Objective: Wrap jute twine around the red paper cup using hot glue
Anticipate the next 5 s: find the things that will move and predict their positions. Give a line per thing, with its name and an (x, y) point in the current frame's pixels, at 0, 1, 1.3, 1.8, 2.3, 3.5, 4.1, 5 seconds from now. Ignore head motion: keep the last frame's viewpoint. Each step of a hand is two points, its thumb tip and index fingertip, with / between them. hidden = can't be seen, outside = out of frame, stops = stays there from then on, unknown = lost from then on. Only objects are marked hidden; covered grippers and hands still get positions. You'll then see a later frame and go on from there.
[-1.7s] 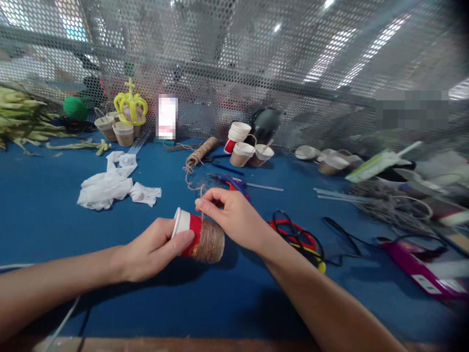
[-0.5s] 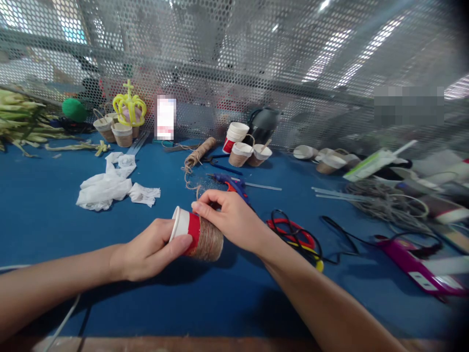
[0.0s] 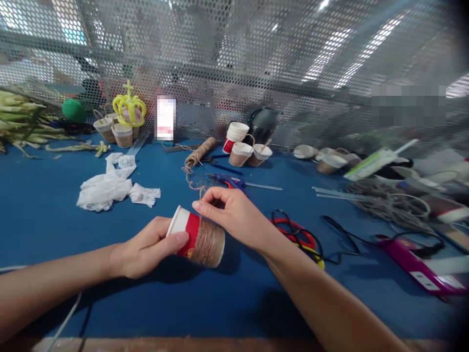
red paper cup wrapped in twine: (196, 238) (187, 202) (186, 204) (190, 216) (183, 226) (182, 221) (186, 224) (186, 220)
blue hot glue gun: (233, 182) (233, 182) (233, 182) (233, 182) (233, 182) (233, 182) (236, 188) (247, 211)
jute twine strand: (200, 197) (185, 186) stops
left hand: (187, 232)/(176, 254) (188, 217)/(194, 199) (190, 218)/(193, 204) (189, 219)/(195, 209) (187, 203)/(190, 217) (185, 204)/(187, 217) (190, 208)/(195, 226) (185, 202)/(186, 220)
right hand: (194, 203)/(202, 213) (194, 199)/(197, 197) (197, 197)/(201, 202) (198, 239)/(208, 206) (201, 239)/(197, 226) (290, 197)/(289, 194) unknown

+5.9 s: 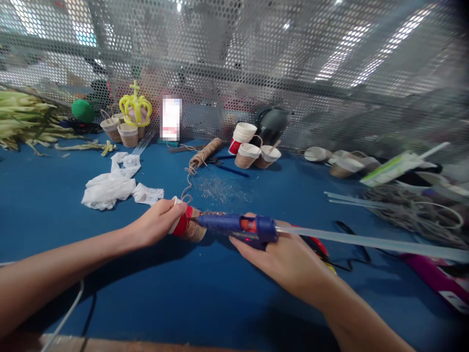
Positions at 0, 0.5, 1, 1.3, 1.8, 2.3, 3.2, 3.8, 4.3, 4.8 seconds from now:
blue hot glue gun: (243, 227) (245, 226) (246, 226) (246, 224) (246, 221) (247, 222) (248, 225) (247, 224) (246, 231) (242, 241)
left hand: (189, 203)/(186, 225) (187, 204)/(186, 225) (188, 207)/(180, 229) (188, 209)/(177, 230) (188, 210)/(173, 230) (188, 210)/(175, 231) (186, 210)/(176, 233) (187, 210)/(183, 234) (188, 210)/(188, 231) (190, 209)/(196, 234)
right hand: (235, 232)/(231, 238) (237, 235)/(236, 239) (238, 233)/(235, 240) (238, 233)/(239, 243) (239, 231)/(239, 241) (241, 231)/(240, 241) (241, 233)/(242, 245) (242, 232)/(238, 239) (241, 237)/(243, 250) (243, 244)/(234, 248)

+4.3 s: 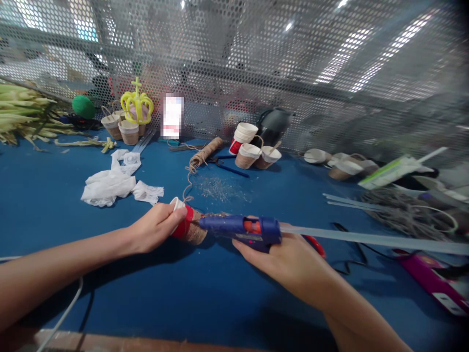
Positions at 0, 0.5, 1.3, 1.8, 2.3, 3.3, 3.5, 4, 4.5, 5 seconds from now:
red paper cup wrapped in twine: (188, 224) (188, 223) (190, 227) (188, 223) (189, 224) (188, 217) (188, 217) (191, 223) (193, 228) (197, 236)
blue hot glue gun: (246, 230) (242, 239) (247, 221) (245, 232) (247, 226) (262, 177) (251, 178) (242, 181) stops
jute twine strand: (188, 188) (188, 188) (188, 188) (188, 188) (188, 188) (188, 188) (188, 188) (188, 188) (205, 202) (208, 206)
left hand: (188, 208)/(188, 229) (190, 207)/(196, 232) (187, 217)/(174, 235) (189, 207)/(194, 229) (187, 208)/(185, 230) (183, 202)/(186, 222) (184, 203)/(185, 224) (188, 211)/(181, 234) (192, 210)/(191, 231) (196, 220)/(194, 238)
right hand: (240, 236)/(242, 248) (243, 243)/(234, 247) (243, 228)/(239, 237) (238, 241)/(237, 252) (240, 232)/(246, 246) (254, 183)/(258, 194) (247, 178)/(251, 191) (212, 179)/(210, 196) (204, 191)/(204, 197) (206, 192)/(206, 201)

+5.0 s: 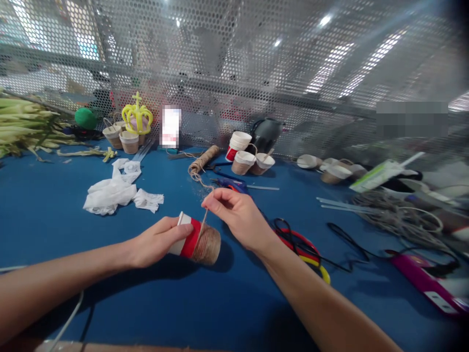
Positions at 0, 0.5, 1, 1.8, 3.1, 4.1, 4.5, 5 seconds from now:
red paper cup wrapped in twine: (196, 241) (198, 243) (199, 243) (197, 244) (187, 219) (187, 224) stops
blue hot glue gun: (235, 186) (235, 186) (235, 186) (235, 186) (235, 186) (237, 187) (257, 181) (246, 226)
jute twine strand: (206, 211) (203, 209) (203, 201) (201, 202) (186, 189) stops
left hand: (195, 225)/(193, 243) (193, 229)/(190, 252) (191, 237)/(174, 258) (190, 232)/(177, 255) (189, 215)/(192, 217) (188, 208)/(191, 224) (186, 208)/(186, 227) (187, 205)/(186, 224)
right hand: (204, 199)/(205, 207) (199, 204)/(201, 214) (197, 209)/(201, 220) (195, 212)/(199, 222) (195, 225)/(190, 204) (237, 187)/(237, 186) (246, 196)/(251, 201) (231, 237)/(234, 242)

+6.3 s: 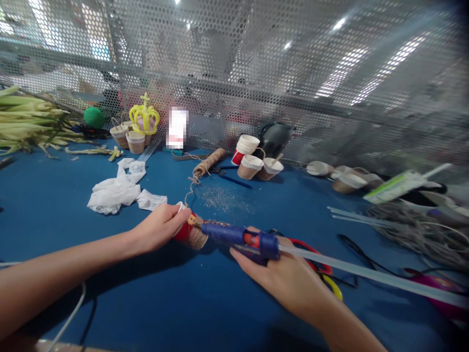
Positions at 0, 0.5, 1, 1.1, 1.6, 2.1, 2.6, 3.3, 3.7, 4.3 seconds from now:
blue hot glue gun: (245, 241) (247, 239) (248, 235) (248, 236) (249, 232) (248, 235) (245, 243) (246, 229) (246, 242) (249, 230)
left hand: (192, 210)/(191, 230) (192, 211)/(188, 232) (191, 212)/(180, 233) (191, 212)/(179, 233) (191, 216)/(174, 234) (191, 214)/(188, 234) (193, 211)/(192, 234) (191, 215)/(180, 237) (191, 212)/(189, 232) (191, 214)/(182, 236)
right hand: (235, 247)/(234, 252) (236, 246)/(234, 252) (240, 241)/(236, 249) (238, 243)/(237, 251) (237, 243)/(249, 262) (236, 247)/(248, 262) (235, 252)/(230, 254) (236, 239)/(243, 252) (236, 249)/(231, 252) (235, 242)/(248, 257)

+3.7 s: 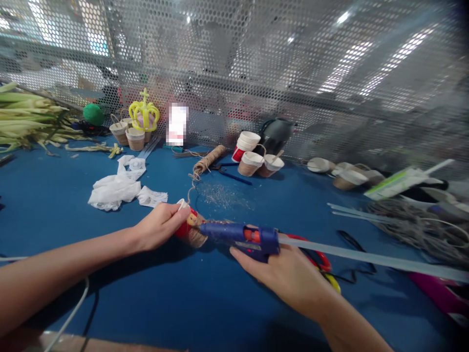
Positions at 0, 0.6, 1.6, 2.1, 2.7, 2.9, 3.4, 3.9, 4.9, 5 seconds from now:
red paper cup wrapped in twine: (191, 225) (192, 227) (192, 227) (198, 239) (198, 244) (198, 243) (199, 244) stops
blue hot glue gun: (245, 238) (249, 225) (247, 189) (253, 193) stops
jute twine strand: (191, 190) (191, 190) (191, 190) (202, 200) (217, 210) (217, 212) (216, 213) (213, 211) (211, 206) (210, 206)
left hand: (191, 208)/(190, 228) (191, 210)/(182, 232) (188, 215)/(182, 235) (195, 223)/(184, 244) (198, 222)/(197, 242) (196, 224)/(198, 241) (194, 225)/(198, 242) (193, 230)/(184, 253) (191, 232)/(178, 254) (192, 232)/(177, 254)
right hand: (236, 245)/(231, 247) (235, 238)/(248, 252) (248, 186)/(246, 186) (197, 193)/(195, 200) (219, 195)/(218, 205) (217, 198)/(218, 209) (215, 200)/(217, 212) (209, 206)/(211, 219) (205, 209)/(209, 223) (202, 212)/(209, 225)

